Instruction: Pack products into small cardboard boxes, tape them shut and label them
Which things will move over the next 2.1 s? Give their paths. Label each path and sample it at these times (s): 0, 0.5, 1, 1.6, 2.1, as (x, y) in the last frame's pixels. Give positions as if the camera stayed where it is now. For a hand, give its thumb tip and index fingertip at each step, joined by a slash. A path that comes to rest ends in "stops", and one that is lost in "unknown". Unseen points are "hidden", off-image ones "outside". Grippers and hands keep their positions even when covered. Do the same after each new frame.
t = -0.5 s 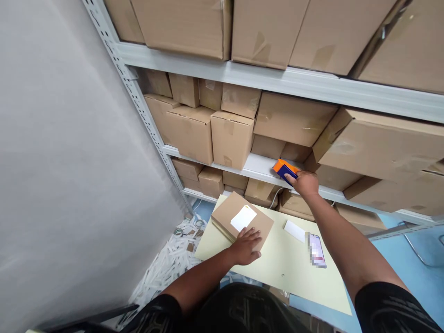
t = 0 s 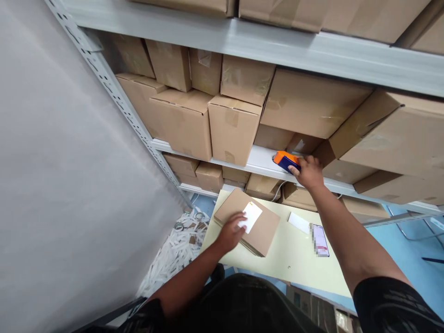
flat labelled cardboard box: (248, 221) (249, 221) (255, 233) (252, 228) (249, 225)
left hand: (244, 226)/(246, 220) (223, 226)/(223, 214) (235, 221)/(235, 218) (301, 232)/(301, 229) (297, 224)/(298, 222)
right hand: (291, 166)/(297, 160) (274, 249)/(270, 241) (285, 220)/(284, 228) (310, 268)/(306, 276) unknown

